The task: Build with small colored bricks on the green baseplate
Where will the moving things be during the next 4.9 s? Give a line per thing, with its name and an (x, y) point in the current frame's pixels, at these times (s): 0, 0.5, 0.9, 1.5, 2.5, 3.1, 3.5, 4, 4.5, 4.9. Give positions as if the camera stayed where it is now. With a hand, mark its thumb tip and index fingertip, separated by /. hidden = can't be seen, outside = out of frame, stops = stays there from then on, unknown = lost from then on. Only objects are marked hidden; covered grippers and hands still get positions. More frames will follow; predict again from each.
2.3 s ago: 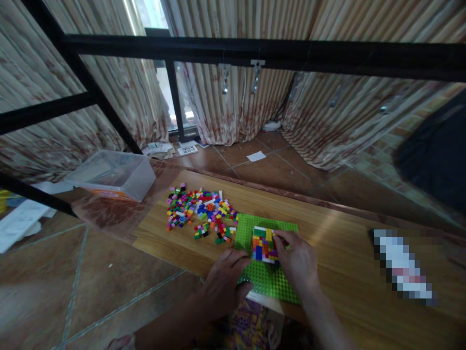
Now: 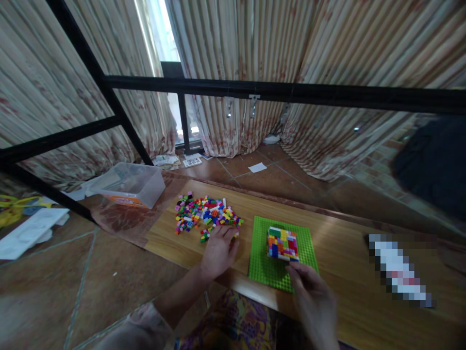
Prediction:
small yellow brick: hidden hidden (275, 256) (297, 286) (307, 247) (300, 239) (290, 235) hidden hidden hidden
left hand: (237, 243)/(241, 233) (240, 223)/(244, 223) (274, 257)/(270, 250) (281, 278)/(275, 278) (249, 261)/(251, 261) stops
right hand: (290, 268)/(289, 267) (294, 290)/(291, 285) (281, 278)/(282, 262) (293, 290)/(289, 285) (309, 249)/(305, 243) (302, 239)/(295, 239) (296, 235)/(286, 234) (296, 235)/(290, 231) (293, 230)/(290, 230) (291, 230)/(288, 232)

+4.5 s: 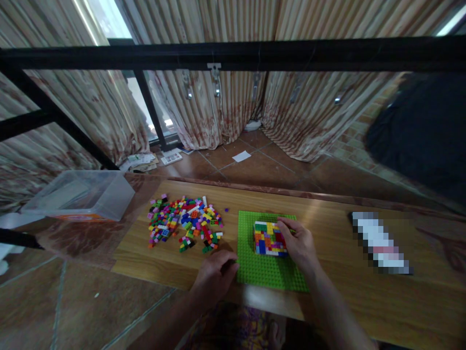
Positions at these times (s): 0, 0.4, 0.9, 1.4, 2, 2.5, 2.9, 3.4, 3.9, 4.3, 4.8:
left hand: (236, 265)/(239, 264) (236, 265)/(238, 263) (236, 264)/(238, 264) (239, 264)/(246, 254) (267, 277)/(279, 259) (263, 272)/(271, 254) (242, 266)/(247, 254) (243, 266)/(249, 257) stops
right hand: (279, 222)/(276, 221) (277, 222)/(274, 223) (276, 222)/(273, 224) (280, 259)/(272, 250) (280, 286)/(271, 278) (281, 281)/(272, 269) (308, 260)/(302, 251) (291, 235)/(287, 231) (283, 233)/(283, 228) (291, 225)/(285, 226) (282, 225)/(282, 223)

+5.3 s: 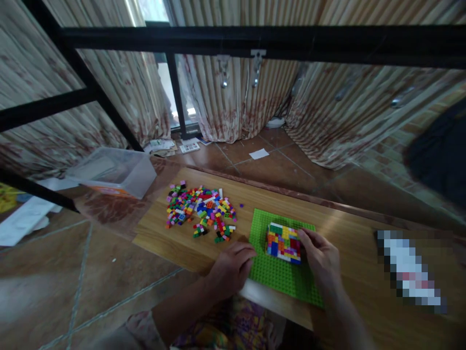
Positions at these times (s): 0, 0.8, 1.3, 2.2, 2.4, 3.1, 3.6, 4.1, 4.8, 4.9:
small magenta brick: hidden hidden hidden (216, 219) (219, 219) (237, 253) (283, 256) (291, 231) stops
small light pink brick: hidden hidden hidden hidden hidden (237, 246) (236, 242) (225, 237) stops
left hand: (251, 261)/(260, 258) (182, 229)/(187, 226) (184, 231)/(191, 229) (185, 231)/(191, 230) (182, 231)/(188, 227) (237, 251)/(238, 250) (236, 245)/(236, 244) (223, 242)/(225, 238) stops
right hand: (299, 232)/(298, 230) (221, 230)/(219, 226) (222, 223)/(218, 218) (214, 219)/(214, 220) (219, 219)/(217, 219) (241, 257)/(235, 253) (288, 262)/(282, 256) (296, 234)/(291, 233) (294, 234)/(288, 234) (293, 235)/(288, 235)

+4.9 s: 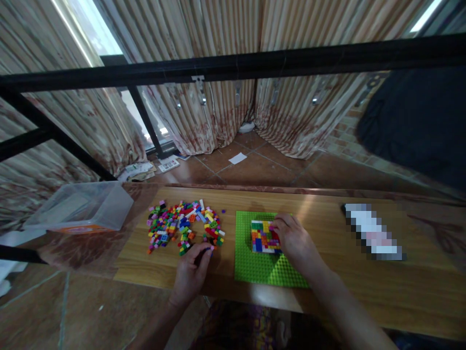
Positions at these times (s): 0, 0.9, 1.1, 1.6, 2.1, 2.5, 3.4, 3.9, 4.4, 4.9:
small light pink brick: (212, 247) (214, 249) (213, 247) (213, 247) (254, 267) (264, 273) (285, 237) (271, 228) (270, 228) hidden
small blue brick: hidden hidden hidden hidden (247, 269) (258, 274) (206, 246) stops
left hand: (211, 252)/(213, 248) (212, 252)/(215, 249) (212, 252)/(215, 248) (212, 252)/(214, 248) (248, 273)/(252, 259) (259, 277)/(265, 276) (208, 250)/(208, 244) stops
right hand: (273, 228)/(270, 230) (274, 224)/(275, 220) (270, 222)/(270, 219) (269, 222)/(269, 220) (256, 275)/(251, 266) (266, 277)/(261, 269) (287, 243)/(283, 240) (273, 230)/(271, 231) stops

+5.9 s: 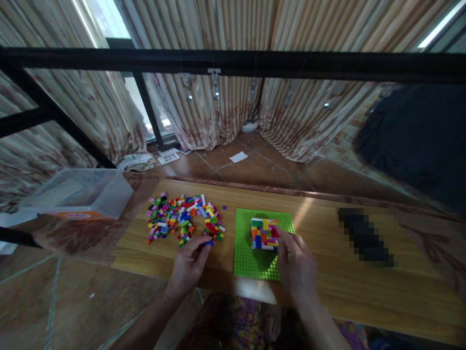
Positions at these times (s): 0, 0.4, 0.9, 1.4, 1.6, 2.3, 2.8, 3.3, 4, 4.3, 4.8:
small blue brick: (209, 243) (244, 255) (253, 265) (240, 256) (231, 254) (230, 254) (231, 254) (231, 253) (230, 254) (224, 264) hidden
small blue brick: hidden (249, 256) (256, 265) (277, 250) (285, 242) (274, 229) (274, 233) (274, 228) hidden hidden hidden
left hand: (210, 247)/(213, 241) (243, 258)/(247, 243) (252, 266)/(258, 253) (239, 256)/(244, 250) (229, 255)/(234, 254) (228, 255)/(232, 256) (228, 255)/(232, 257) (228, 255)/(233, 256) (228, 255)/(233, 256) (220, 265)/(227, 264) (200, 261)/(207, 254)
right hand: (279, 241)/(272, 230) (252, 264)/(248, 254) (258, 267)/(255, 266) (281, 253)/(276, 250) (287, 246)/(285, 243) (277, 231)/(274, 231) (276, 230)/(278, 228) (278, 222)/(278, 221) (274, 223)/(274, 222) (274, 232)/(271, 226) (215, 245)/(210, 242)

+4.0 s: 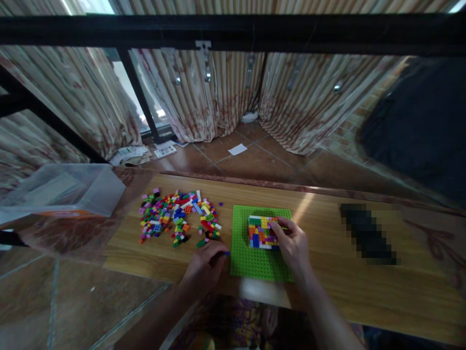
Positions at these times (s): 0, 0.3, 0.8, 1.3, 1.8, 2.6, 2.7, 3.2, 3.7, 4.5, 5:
small blue brick: (226, 254) (219, 265) hidden hidden hidden (236, 271) (239, 272) (224, 250) hidden hidden (208, 245)
left hand: (225, 254)/(230, 255) (216, 266)/(223, 264) (195, 261)/(202, 254) (196, 263)/(204, 258) (200, 254)/(204, 260) (243, 253)/(239, 272) (245, 252)/(242, 270) (229, 236)/(230, 244) (220, 234)/(219, 245) (213, 233)/(215, 240) (214, 245)/(217, 240)
right hand: (273, 221)/(273, 219) (273, 231)/(270, 225) (211, 245)/(205, 241) (200, 234)/(202, 235) (210, 250)/(204, 253) (247, 263)/(241, 264) (251, 262)/(246, 264) (289, 239)/(285, 234) (279, 228)/(278, 228) (279, 225)/(280, 221) (279, 226)/(281, 224)

